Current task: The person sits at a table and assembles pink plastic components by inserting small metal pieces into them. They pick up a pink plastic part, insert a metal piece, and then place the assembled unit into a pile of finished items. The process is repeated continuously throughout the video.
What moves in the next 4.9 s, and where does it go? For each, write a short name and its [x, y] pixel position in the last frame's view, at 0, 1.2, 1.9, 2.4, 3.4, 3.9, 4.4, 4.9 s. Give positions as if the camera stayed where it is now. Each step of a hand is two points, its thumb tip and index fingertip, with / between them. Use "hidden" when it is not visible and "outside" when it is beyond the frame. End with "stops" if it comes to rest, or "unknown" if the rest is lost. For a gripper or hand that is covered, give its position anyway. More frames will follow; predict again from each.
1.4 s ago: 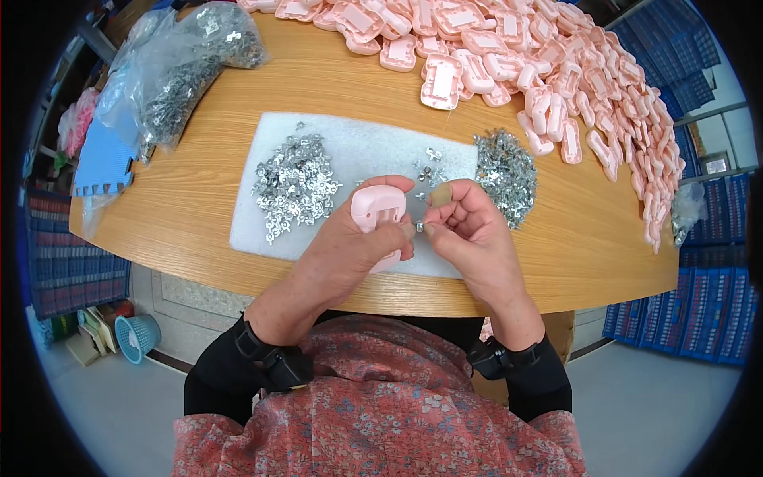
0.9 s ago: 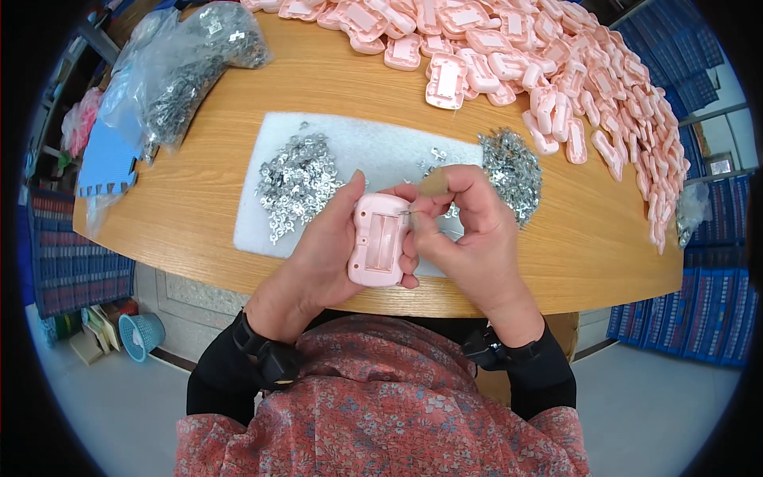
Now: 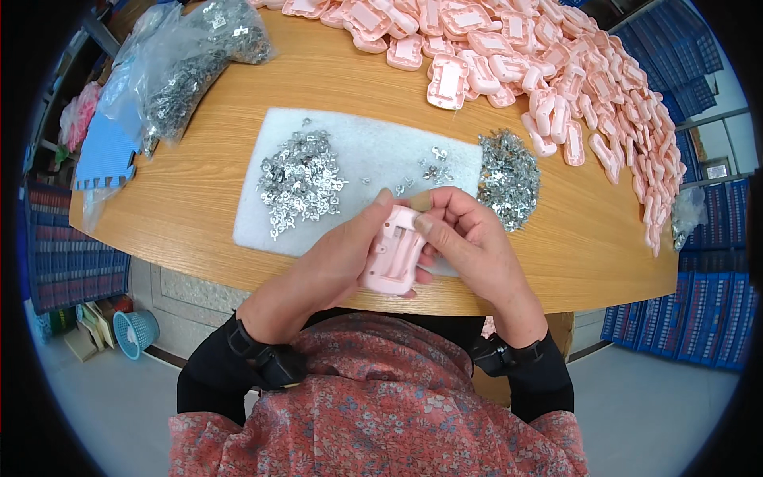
pink plastic battery housing: [395, 250] [359, 236] [332, 282] [345, 226] [369, 237] [374, 240] [381, 247] [390, 253]
small metal battery contact: hidden hidden hidden [367, 213] [373, 212] [390, 220] [395, 224] hidden
left hand: [385, 193]/[422, 210] [369, 206]/[410, 212] [325, 251]/[353, 235] [347, 225]/[350, 181] [364, 219]/[370, 185] [367, 219]/[388, 199] [371, 221]/[396, 203] [380, 232]/[396, 196]
right hand: [419, 220]/[412, 210] [399, 227]/[403, 204] [377, 190]/[380, 180] [383, 214]/[398, 207] [394, 218]/[397, 211] [401, 217]/[403, 216] [403, 213]/[398, 215] [402, 218]/[397, 216]

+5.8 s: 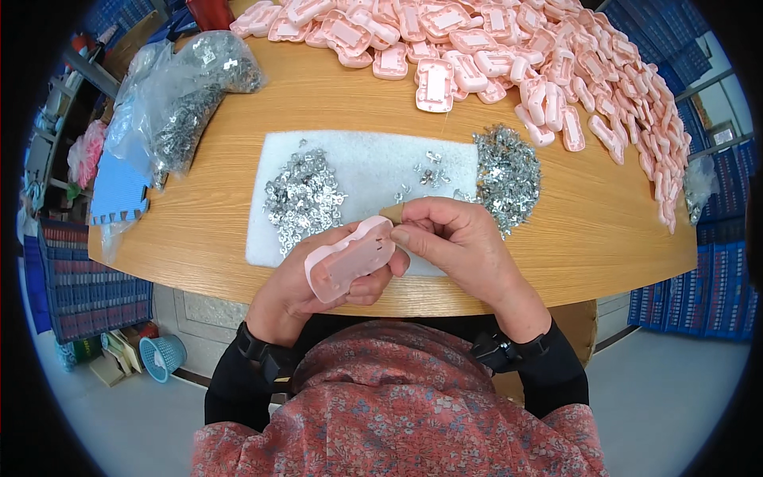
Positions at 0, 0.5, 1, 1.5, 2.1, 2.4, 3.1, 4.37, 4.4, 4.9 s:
pink plastic battery housing: [349, 258] [357, 262] [357, 258] [425, 233] [358, 274] [348, 271] [344, 268] [344, 272] [343, 272] [376, 218]
left hand: [360, 225]/[400, 238] [369, 229]/[415, 242] [363, 226]/[407, 228] [390, 219]/[374, 174] [371, 276]/[398, 247] [364, 272]/[388, 244] [310, 214]/[386, 236] [339, 237]/[383, 247] [342, 241]/[382, 247] [394, 209]/[405, 185]
right hand: [396, 235]/[395, 230] [398, 240]/[391, 237] [420, 228]/[415, 206] [437, 252]/[444, 212] [462, 163]/[463, 152] [442, 157]/[441, 143] [424, 173]/[421, 160] [437, 155]/[439, 144] [432, 154]/[434, 144] [417, 213]/[415, 185]

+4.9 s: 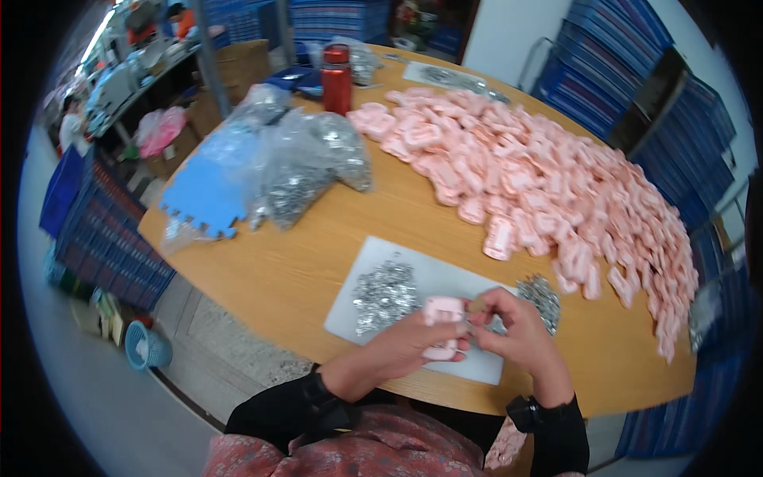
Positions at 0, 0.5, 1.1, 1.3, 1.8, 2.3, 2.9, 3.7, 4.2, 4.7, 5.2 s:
pink plastic battery housing: [444, 327] [443, 314] [459, 314] [451, 313] [455, 320] [453, 322] [446, 346] [451, 350] [450, 353] [453, 354] [462, 356]
small metal battery contact: hidden [472, 320] [479, 326] [477, 329] [480, 331] [479, 339] [470, 330] [466, 334] [469, 336] hidden hidden
left hand: [461, 324]/[468, 309] [465, 322]/[466, 295] [476, 334]/[476, 300] [470, 333]/[468, 303] [474, 339]/[477, 307] [470, 342]/[477, 311] [438, 301]/[476, 323] [450, 311]/[472, 339] [448, 313]/[471, 339] [453, 314]/[470, 324] [457, 328]/[467, 324]
right hand: [476, 330]/[478, 311] [478, 330]/[481, 311] [485, 331]/[488, 322] [482, 330]/[485, 323] [490, 337]/[493, 328] [486, 339]/[488, 327] [479, 337]/[488, 325] [478, 339]/[478, 331] [479, 339]/[483, 329] [474, 341]/[476, 333] [481, 332]/[475, 328]

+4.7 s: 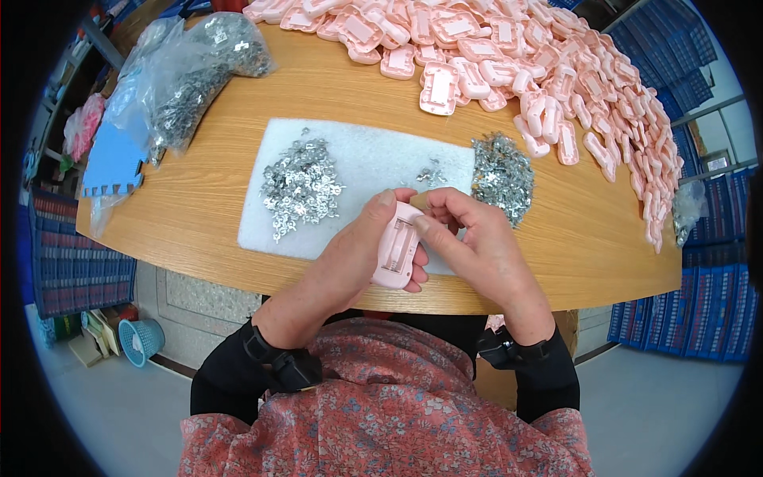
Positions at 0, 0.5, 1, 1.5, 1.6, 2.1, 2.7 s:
pink plastic battery housing: [398, 244] [409, 246] [373, 222] [363, 217] [364, 217] [419, 220] [535, 300]
left hand: [384, 190]/[415, 200] [392, 209]/[410, 201] [382, 199]/[414, 200] [373, 186]/[409, 199] [375, 186]/[408, 198] [402, 202]/[413, 181] [427, 230]/[441, 205]
right hand: [419, 222]/[422, 211] [426, 208]/[420, 205] [442, 204]/[441, 190] [427, 220]/[424, 200] [422, 224]/[420, 202] [441, 250]/[455, 211] [552, 316]/[559, 293]

